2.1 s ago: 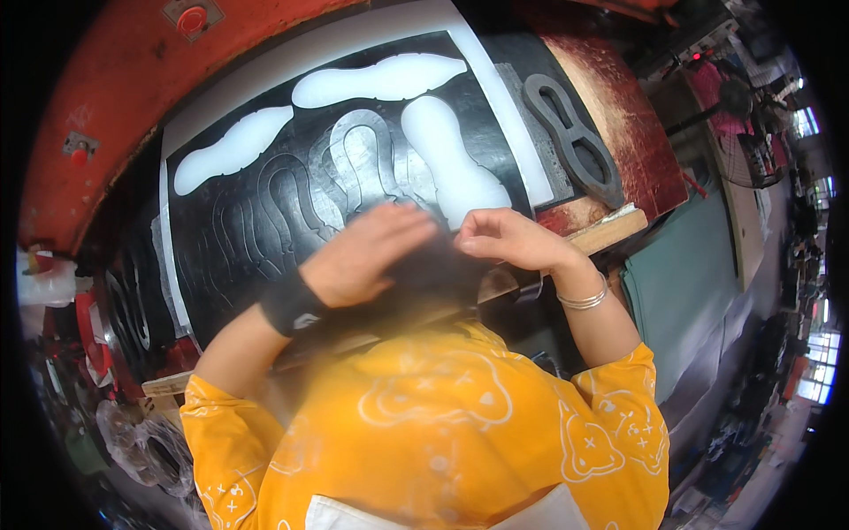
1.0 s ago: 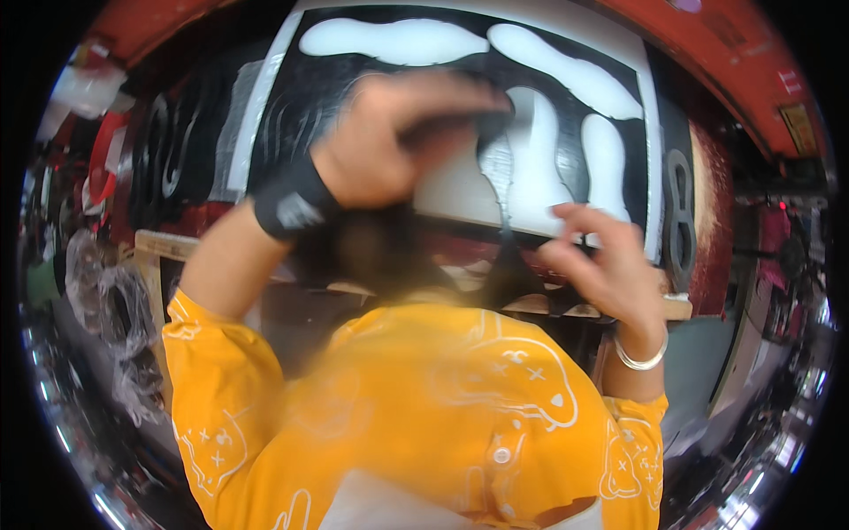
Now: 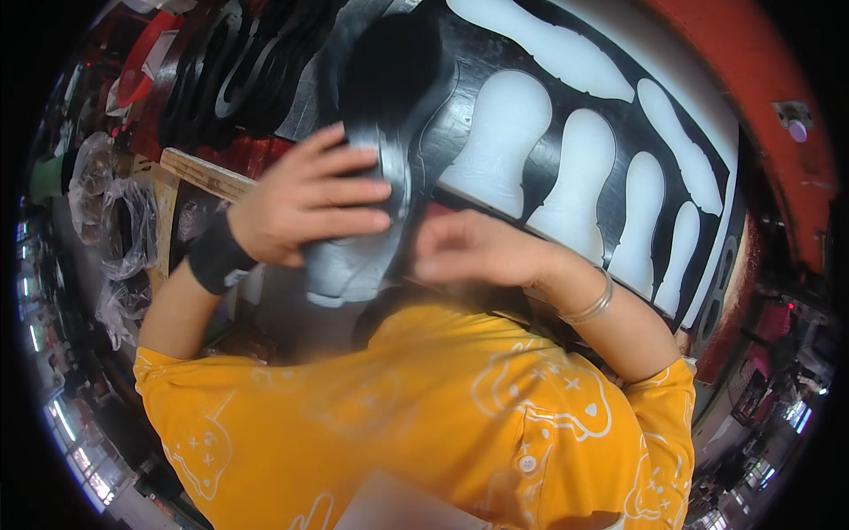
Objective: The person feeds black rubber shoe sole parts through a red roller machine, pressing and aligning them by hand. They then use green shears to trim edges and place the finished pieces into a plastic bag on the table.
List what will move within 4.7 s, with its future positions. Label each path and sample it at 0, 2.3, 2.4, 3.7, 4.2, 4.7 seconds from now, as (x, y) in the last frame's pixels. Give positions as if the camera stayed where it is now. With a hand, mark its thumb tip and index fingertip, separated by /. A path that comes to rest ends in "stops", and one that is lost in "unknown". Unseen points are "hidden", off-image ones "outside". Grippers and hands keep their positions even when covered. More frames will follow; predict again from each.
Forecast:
small bunch of black rubber sole pieces: (378, 159) (610, 147) (613, 150) (574, 179) (606, 94) (637, 236)
left hand: (335, 233)/(385, 211) (525, 133)/(544, 88) (526, 133)/(546, 84) (534, 161)/(584, 170) (598, 141)/(597, 97) (645, 277)/(650, 248)
right hand: (419, 275)/(437, 276) (656, 199)/(673, 161) (659, 201)/(682, 161) (640, 176)/(617, 136) (649, 140)/(633, 108) (619, 125)/(581, 118)

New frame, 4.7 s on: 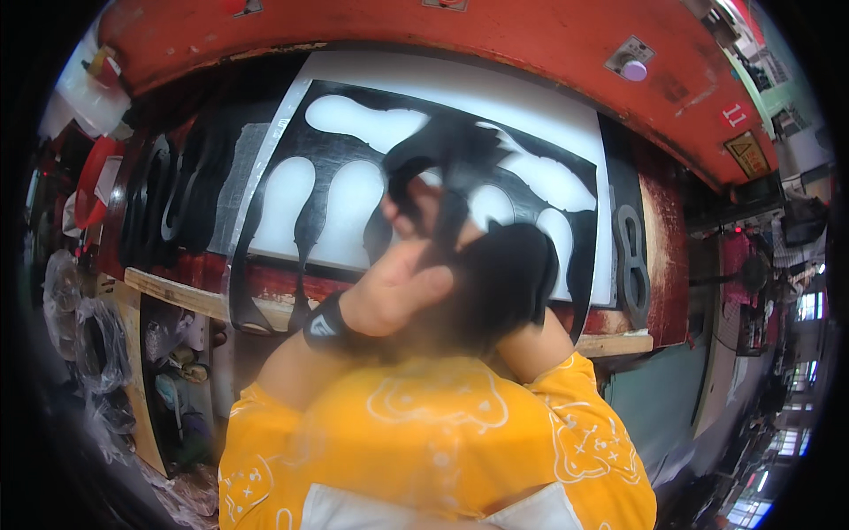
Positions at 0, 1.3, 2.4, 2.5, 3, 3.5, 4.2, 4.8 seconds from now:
black rubber sheet with sole-shaped cutouts: (385, 179) (385, 179) (503, 261) (480, 268) (493, 341) outside outside (452, 488)
left hand: (441, 269)/(469, 249) (283, 135)/(280, 108) (302, 103)/(299, 94) (305, 103)/(308, 87) (370, 71)/(381, 63) (734, 431)/(735, 428) (550, 493)/(547, 499) (495, 434)/(507, 430)
right hand: (423, 169)/(397, 177) (658, 398)/(659, 391) (567, 297)/(596, 296) (570, 329)/(558, 317) (563, 405)/(570, 388) outside outside (375, 450)/(366, 447)

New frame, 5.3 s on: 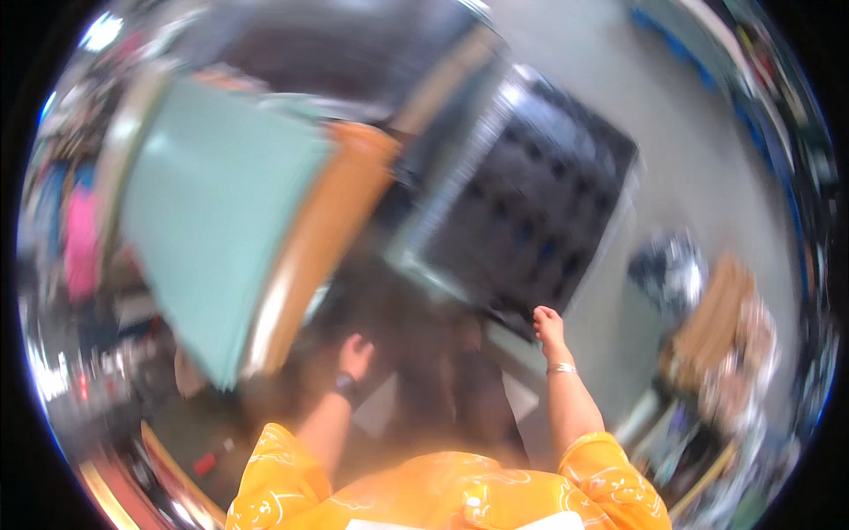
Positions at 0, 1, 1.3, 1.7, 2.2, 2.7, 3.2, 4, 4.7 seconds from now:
left hand: (369, 345)/(356, 333) outside outside outside outside outside outside unknown
right hand: (534, 308)/(535, 306) outside outside outside outside outside outside unknown

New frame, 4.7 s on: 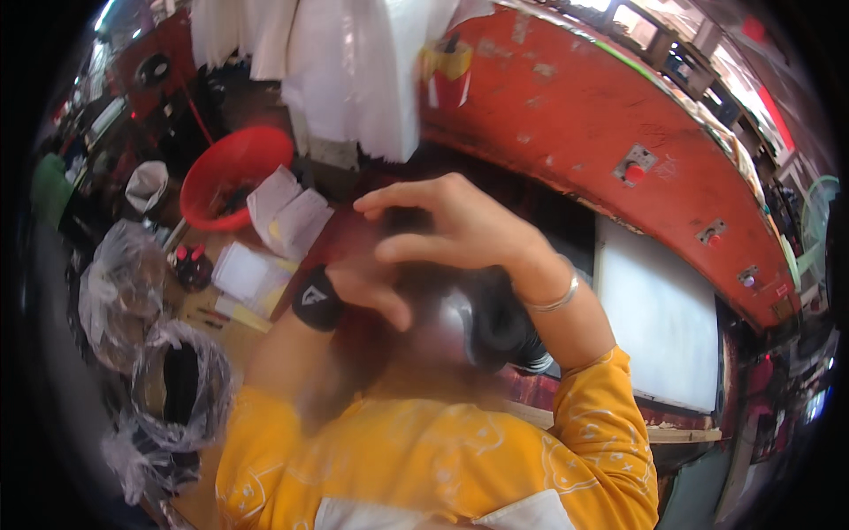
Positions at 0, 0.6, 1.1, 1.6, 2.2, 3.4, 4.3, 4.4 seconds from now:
thick stack of black rubber sole parts: (405, 278) (375, 224) (388, 258) (370, 282) (362, 269) (362, 319) (336, 296) (383, 313)
green-handled shears: hidden hidden (652, 41) (429, 212) (507, 218) (343, 229) (548, 218) (541, 207)
left hand: (396, 325)/(448, 245) (377, 232)/(403, 174) (305, 238)/(363, 204) (271, 280)/(327, 233) (271, 273)/(332, 214) (439, 335)/(436, 291) (250, 305)/(365, 264) (273, 342)/(393, 317)
right hand: (391, 258)/(368, 206) (592, 45)/(601, 61) (640, 60)/(655, 54) (401, 168)/(392, 137) (481, 169)/(468, 167) (267, 226)/(275, 227) (612, 115)/(582, 124) (586, 118)/(558, 125)

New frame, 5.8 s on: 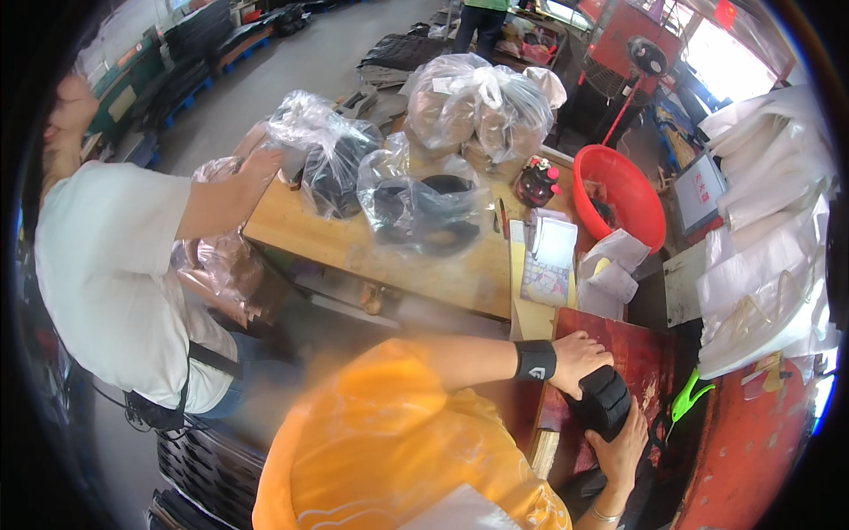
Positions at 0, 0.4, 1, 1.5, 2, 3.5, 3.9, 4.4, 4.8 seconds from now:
thick stack of black rubber sole parts: (601, 401) (608, 403) (607, 406) (616, 371) (607, 186) (450, 226) (438, 265) (432, 243) (428, 241)
open clear plastic bag of black soles: (424, 199) (424, 199) (424, 199) (424, 199) (425, 202) (425, 227) (428, 226) (428, 219) (426, 216)
left hand: (575, 395)/(607, 364) (584, 395)/(615, 362) (583, 399)/(613, 362) (595, 383)/(635, 339) (431, 182)/(429, 160) (397, 216)/(401, 218) (386, 222)/(394, 229) (386, 228)/(389, 229) (383, 231)/(381, 228)
right hand: (595, 434)/(638, 398) (596, 450)/(637, 414) (592, 455)/(644, 420) (598, 391)/(635, 359) (604, 216)/(619, 188) (466, 219)/(452, 226) (450, 259)/(434, 267) (436, 241)/(431, 240) (448, 249)/(451, 252)

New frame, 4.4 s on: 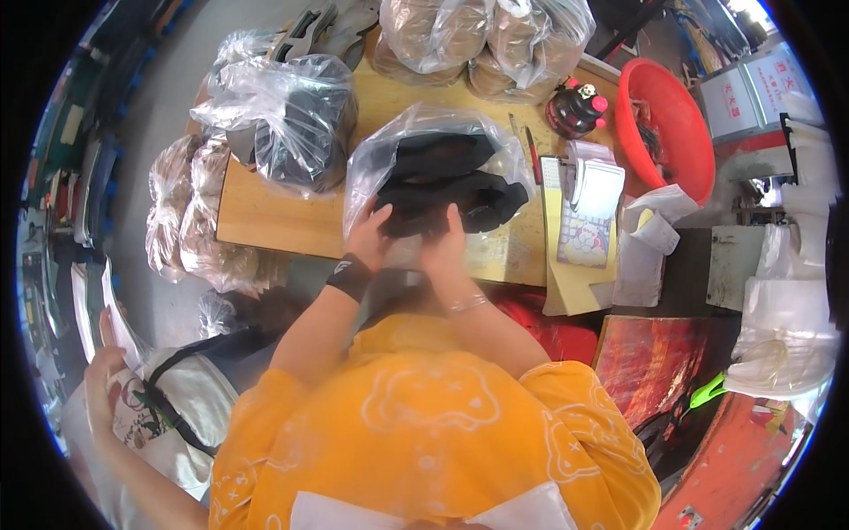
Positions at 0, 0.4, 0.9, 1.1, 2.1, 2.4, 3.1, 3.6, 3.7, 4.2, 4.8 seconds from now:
thick stack of black rubber sole parts: (444, 205) (439, 200) (432, 200) stops
left hand: (382, 202)/(385, 193) (378, 200)/(375, 190) (376, 202)/(367, 189) (374, 198)/(369, 185) (393, 208)/(376, 185) (395, 211)/(388, 190) (390, 197)/(390, 190) (450, 222)/(453, 200) (462, 225)/(467, 201) (445, 214)/(448, 202) (445, 214)/(443, 191)
right hand: (450, 203)/(443, 197) (465, 208)/(468, 204) (479, 196)/(491, 192) (484, 183)/(490, 184) (491, 177)/(524, 165) (485, 194)/(490, 170) (477, 181)/(478, 175) (504, 182)/(496, 173) (506, 196)/(498, 189) (493, 202)/(494, 191) (492, 199)/(494, 185)

